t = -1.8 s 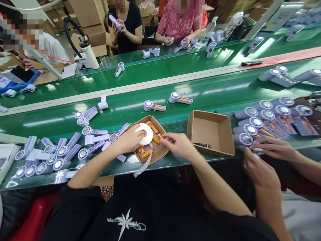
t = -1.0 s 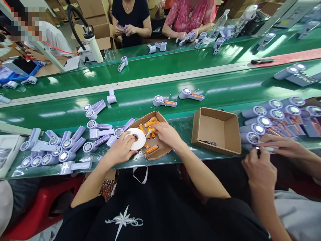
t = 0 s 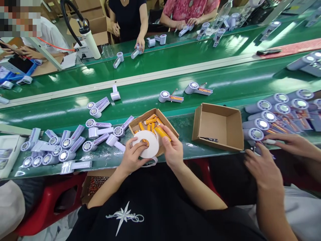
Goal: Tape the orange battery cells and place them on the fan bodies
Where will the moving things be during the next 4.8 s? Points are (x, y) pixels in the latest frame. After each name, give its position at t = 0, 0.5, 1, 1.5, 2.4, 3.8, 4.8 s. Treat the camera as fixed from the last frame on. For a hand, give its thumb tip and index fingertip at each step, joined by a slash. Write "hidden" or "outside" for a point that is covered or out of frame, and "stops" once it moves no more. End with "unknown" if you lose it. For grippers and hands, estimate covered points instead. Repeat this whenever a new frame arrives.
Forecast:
orange battery cell: (162, 133) (161, 136) (181, 121) (201, 140) hidden (158, 98) (172, 99)
lilac fan body: (115, 93) (115, 93) (115, 93) (120, 91) (148, 101) (155, 99) (164, 97)
left hand: (151, 157)/(147, 147) (144, 148)/(152, 141) (151, 157)/(152, 143) (126, 91)/(119, 92) (148, 103)/(147, 104) (156, 95)/(155, 96) (163, 122)/(165, 117)
right hand: (162, 136)/(160, 126) (159, 139)/(158, 131) (188, 120)/(195, 110) (193, 136)/(209, 132) (163, 110)/(165, 96) (156, 99)/(156, 101) (171, 104)/(172, 105)

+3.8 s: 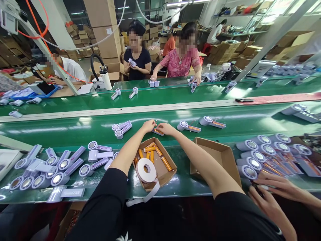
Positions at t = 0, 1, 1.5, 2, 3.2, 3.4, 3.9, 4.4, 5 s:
white tape roll: (146, 169) (146, 169) (141, 164) (111, 153) (150, 181) (152, 179) (153, 166) (157, 147) (166, 143)
orange battery cell: (159, 132) (182, 133) stops
orange battery cell: hidden hidden hidden (150, 176) (167, 164) (165, 163) (178, 162) (199, 163) (194, 169)
lilac fan body: (155, 130) (175, 131) stops
lilac fan body: (123, 130) (123, 130) (123, 130) (123, 130) (123, 130) (123, 130) (123, 130) (123, 130) (149, 135)
left hand: (157, 125)/(155, 126) (162, 152)/(164, 146) (135, 177)/(143, 168) (114, 166)/(114, 158) (143, 184)/(148, 184) (145, 184)/(150, 182) (151, 180)/(157, 170) (158, 152)/(155, 152) (147, 136)/(148, 134)
right hand: (156, 128)/(157, 130) (169, 135)/(170, 136) (145, 189)/(149, 199) (153, 177)/(150, 173) (168, 163)/(166, 169) (163, 165)/(159, 169) (172, 162)/(174, 156) (201, 161)/(205, 155) (191, 166)/(194, 158)

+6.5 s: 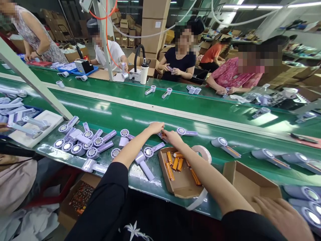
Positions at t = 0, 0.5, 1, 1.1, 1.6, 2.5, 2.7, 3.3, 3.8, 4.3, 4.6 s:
white tape roll: (202, 154) (202, 154) (206, 152) (204, 150) (218, 140) (189, 168) (178, 171) (160, 174) (165, 177) (136, 152) (158, 170)
lilac fan body: (160, 132) (166, 132) (173, 132) stops
left hand: (162, 129)/(163, 129) (167, 129)/(168, 123) (201, 152)/(206, 150) (198, 150)/(204, 149) (193, 154)/(196, 152) (198, 169)/(190, 153) (188, 173)/(179, 160) (167, 176)/(161, 166) (176, 185)/(171, 175) (137, 147)/(140, 144) (164, 163)/(161, 162)
right hand: (162, 137)/(162, 133) (188, 140)/(192, 133) (208, 155)/(210, 151) (206, 153)/(208, 151) (218, 146)/(217, 145) (202, 181)/(200, 179) (205, 184)/(211, 165) (197, 188)/(197, 201) (185, 188)/(182, 195) (183, 203)/(178, 208) (185, 166)/(179, 163)

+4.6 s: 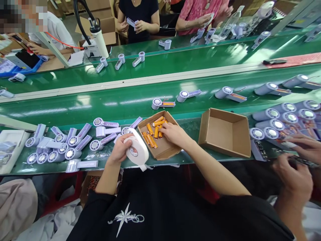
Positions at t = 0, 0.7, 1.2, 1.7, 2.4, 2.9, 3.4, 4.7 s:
white tape roll: (135, 147) (145, 152) (147, 147) (159, 137) (163, 138) (163, 138) (163, 138) (162, 130)
orange battery cell: (160, 131) (161, 139) (169, 140) (230, 129) (182, 112) (156, 103) (145, 106) (179, 97)
lilac fan body: (188, 95) (188, 95) (188, 95) (188, 95) (193, 90) (139, 107) (143, 108) (172, 97)
left hand: (130, 141)/(135, 140) (152, 150)/(150, 147) (155, 144)/(153, 140) (170, 136)/(172, 130) (178, 95)/(181, 97) (144, 107)/(142, 107) (146, 101)/(145, 101) (164, 145)/(167, 132)
right hand: (164, 132)/(160, 132) (158, 146)/(155, 141) (161, 144)/(164, 137) (222, 131)/(220, 125) unknown

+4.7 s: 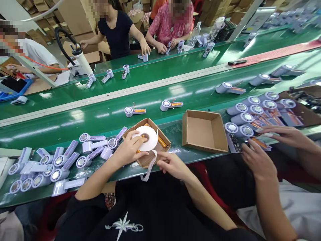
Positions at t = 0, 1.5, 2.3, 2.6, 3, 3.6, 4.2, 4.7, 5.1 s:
white tape roll: (145, 138) (133, 150) (143, 151) (145, 147) (147, 144) stops
orange battery cell: (140, 111) (140, 111) (140, 111) (140, 111) (140, 111) (162, 97) (166, 96) (169, 100) (171, 100)
orange battery cell: hidden (150, 136) (158, 140) (188, 122) (164, 138) (165, 142) stops
lilac fan body: (134, 111) (134, 111) (134, 111) (134, 111) (149, 105) (156, 104) (160, 102) (164, 105) (166, 105)
left hand: (147, 153)/(148, 139) (128, 158)/(134, 154) (146, 163)/(145, 155) (145, 164)/(148, 152) (153, 113)/(152, 113) (154, 102)/(156, 104) (158, 101)/(160, 102) (162, 107)/(165, 106) (162, 106)/(166, 107)
right hand: (155, 160)/(152, 160) (146, 138)/(156, 134) (158, 139)/(159, 134) (188, 122)/(194, 114) (163, 138)/(166, 130) (163, 146)/(163, 137) stops

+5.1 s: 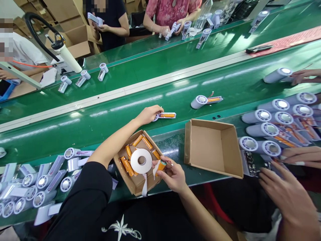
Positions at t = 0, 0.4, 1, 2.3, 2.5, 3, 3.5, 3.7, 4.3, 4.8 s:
orange battery cell: (168, 115) (172, 116) (177, 112) (180, 114) stops
orange battery cell: (161, 167) (161, 167) (161, 167) (159, 165) (157, 166) (159, 162) (150, 155) (124, 129) hidden hidden
lilac fan body: (163, 116) (167, 115) (172, 111) (173, 115) stops
lilac fan body: hidden hidden hidden (105, 161) (106, 158) (107, 139) (120, 136) (119, 134) (121, 133) (120, 130)
left hand: (159, 113)/(163, 113) (163, 110)/(166, 113) (170, 108)/(170, 110) (108, 163)/(106, 156) (112, 160)/(110, 154) (112, 142)/(106, 137) (120, 133)/(120, 133) (119, 126)/(122, 128) (123, 123)/(124, 124) (126, 132)/(126, 126)
right hand: (157, 171)/(158, 158) (157, 172)/(158, 158) (157, 173)/(158, 158) (156, 167)/(161, 153) (154, 171)/(160, 155) (157, 171)/(159, 148) (142, 158)/(147, 142) (122, 133)/(122, 124) (127, 135)/(124, 131) (135, 159)/(141, 157)

